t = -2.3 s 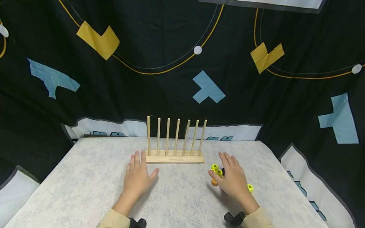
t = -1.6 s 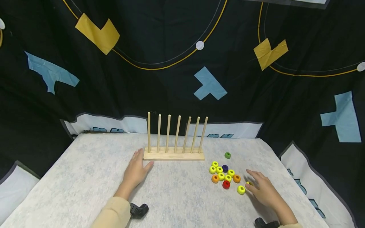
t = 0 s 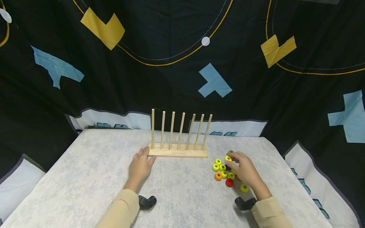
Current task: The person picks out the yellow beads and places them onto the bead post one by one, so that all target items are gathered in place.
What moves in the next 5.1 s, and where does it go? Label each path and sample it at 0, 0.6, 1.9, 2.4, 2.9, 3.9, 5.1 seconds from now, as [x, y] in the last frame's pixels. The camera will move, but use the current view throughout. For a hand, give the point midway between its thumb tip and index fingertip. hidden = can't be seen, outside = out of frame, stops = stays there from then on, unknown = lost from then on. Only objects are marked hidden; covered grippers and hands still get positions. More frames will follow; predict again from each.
yellow bead: [228, 159] [194, 146] [157, 108] [154, 108] [153, 147] stops
right hand: [221, 158] [189, 146] [152, 107] [150, 107] [149, 108] [158, 132] [213, 147]

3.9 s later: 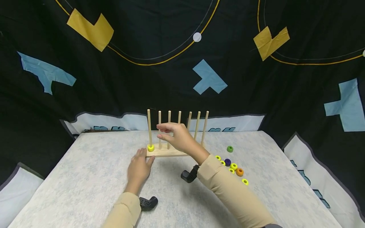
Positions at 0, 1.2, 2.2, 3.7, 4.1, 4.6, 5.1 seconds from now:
yellow bead: [217, 159] [217, 159] [216, 156] [216, 149] [204, 148] [186, 143] [174, 132]
right hand: [153, 132] [210, 144] [211, 155] [209, 149] [197, 146] [180, 143] [168, 132]

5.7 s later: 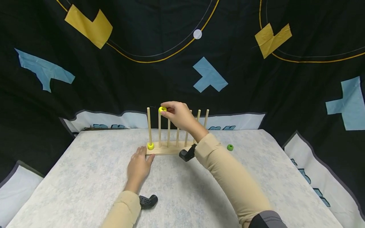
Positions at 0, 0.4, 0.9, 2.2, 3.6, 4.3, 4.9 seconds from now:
yellow bead: [163, 110] [155, 106] [149, 106] [151, 143] stops
right hand: [157, 110] [150, 106] [144, 106] [153, 119] [188, 152] [210, 152] [209, 159]

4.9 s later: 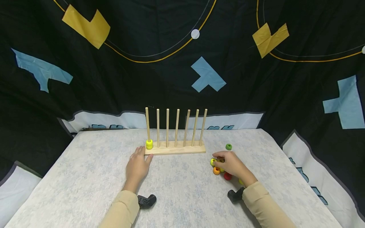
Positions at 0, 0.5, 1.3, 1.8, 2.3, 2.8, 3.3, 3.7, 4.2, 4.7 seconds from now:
yellow bead: [213, 162] [212, 161] [212, 160] [204, 155] [193, 149] [179, 141] [168, 127] [163, 114] [155, 106] [150, 104]
right hand: [207, 158] [206, 159] [205, 159] [197, 155] [187, 148] [174, 141] [163, 127] [158, 114] [149, 105] [145, 104]

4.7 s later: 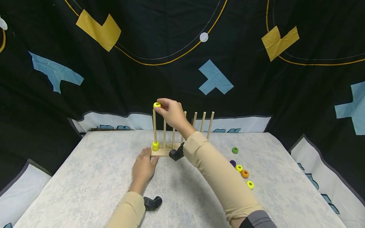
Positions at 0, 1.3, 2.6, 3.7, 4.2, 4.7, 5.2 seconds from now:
yellow bead: [157, 106] [155, 141] stops
right hand: [152, 105] [151, 107] [167, 130] [192, 144] [207, 145] [219, 147] [221, 155]

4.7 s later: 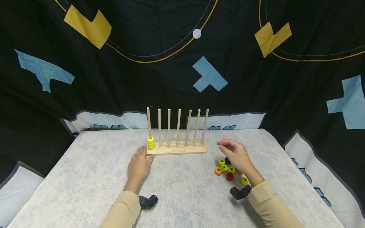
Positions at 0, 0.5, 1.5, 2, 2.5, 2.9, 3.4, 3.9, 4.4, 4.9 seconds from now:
yellow bead: [221, 162] [221, 162] [220, 160] [219, 159] [217, 155] [213, 153] [202, 150] [189, 146] [183, 134] [177, 119]
right hand: [214, 144] [217, 152] [213, 158] [212, 157] [210, 154] [205, 152] [194, 149] [184, 144] [176, 134] [171, 118]

